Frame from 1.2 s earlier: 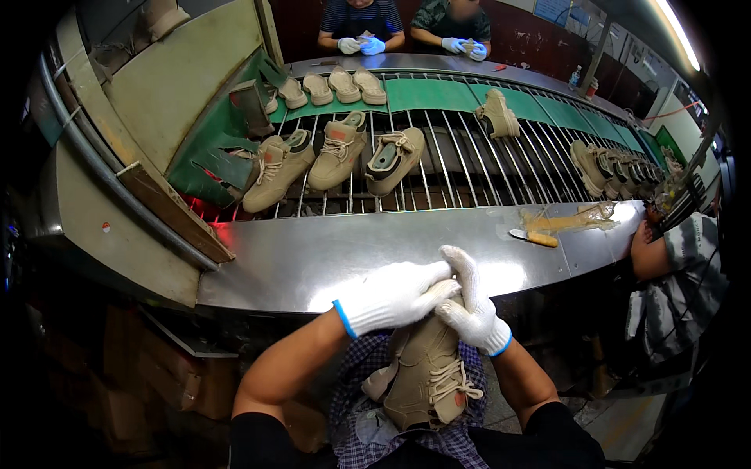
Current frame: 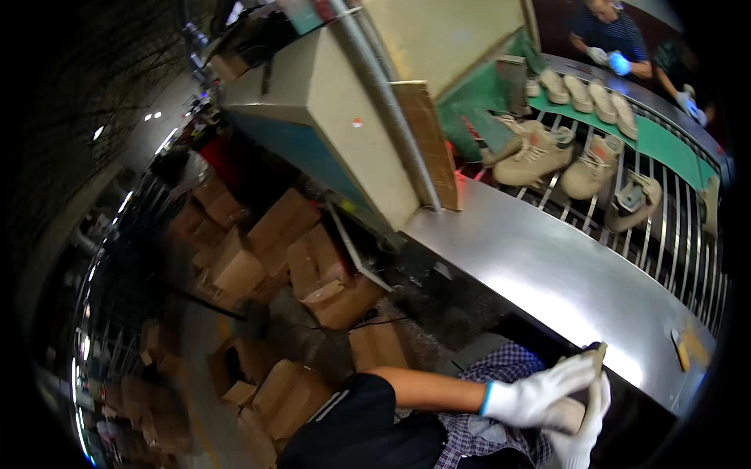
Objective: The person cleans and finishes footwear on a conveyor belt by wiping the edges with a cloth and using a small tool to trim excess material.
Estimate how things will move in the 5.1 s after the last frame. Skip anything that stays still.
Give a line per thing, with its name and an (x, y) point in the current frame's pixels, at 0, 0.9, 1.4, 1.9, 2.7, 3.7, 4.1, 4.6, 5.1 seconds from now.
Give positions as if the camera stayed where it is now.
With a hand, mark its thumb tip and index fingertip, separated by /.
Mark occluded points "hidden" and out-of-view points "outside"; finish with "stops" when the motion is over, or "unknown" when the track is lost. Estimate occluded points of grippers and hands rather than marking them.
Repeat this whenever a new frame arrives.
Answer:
tan lace-up shoe with beige sole: (570, 405) (570, 395) (569, 396) (563, 394) (633, 263) (587, 218) (576, 243) (589, 285) (594, 282)
small knife with yellow handle: (679, 349) (679, 349) (679, 349) (679, 349) (679, 349) (679, 349) (681, 341) (618, 344) (576, 298)
left hand: (562, 413)/(588, 371) (542, 424)/(564, 394) (551, 421)/(565, 388) (541, 394)/(556, 357) (650, 285)/(642, 227) (595, 198)/(570, 171) (603, 308)/(615, 279) (580, 279)/(593, 237) (569, 299)/(578, 255)
right hand: (547, 425)/(600, 381) (545, 432)/(586, 406) (552, 429)/(589, 398) (534, 426)/(562, 387) (686, 230)/(677, 212) (607, 282)/(614, 257) (679, 349)/(686, 334) (624, 342)/(631, 329) (579, 311)/(593, 311)

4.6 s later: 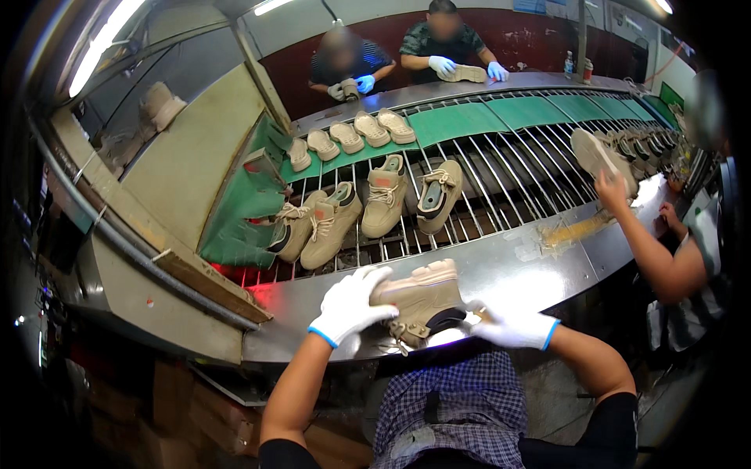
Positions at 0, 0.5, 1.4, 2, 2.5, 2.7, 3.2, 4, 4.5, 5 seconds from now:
tan lace-up shoe with beige sole: (413, 305) (413, 290) (427, 299) (424, 328) (377, 332) (369, 313) (400, 321) (466, 155) (466, 155) hidden
small knife with yellow handle: (481, 315) (401, 329) (444, 261) (402, 287) (525, 249) (525, 249) (525, 249) (525, 249) (525, 249) hidden
left hand: (394, 314)/(385, 275) (402, 330)/(385, 294) (422, 302)/(398, 257) (420, 331)/(416, 296) (413, 354)/(428, 338) (387, 329)/(362, 299) (453, 356)/(448, 338) (334, 320)/(315, 309) (344, 333)/(333, 324) (456, 400)/(453, 384)
right hand: (479, 317)/(481, 299) (404, 342)/(418, 331) (442, 275)/(448, 265) (412, 302)/(422, 281) (424, 291)/(421, 289) (424, 281)/(416, 267) (463, 312)/(472, 291) (511, 209)/(511, 200) (422, 320)/(424, 313) (444, 340)/(442, 328)

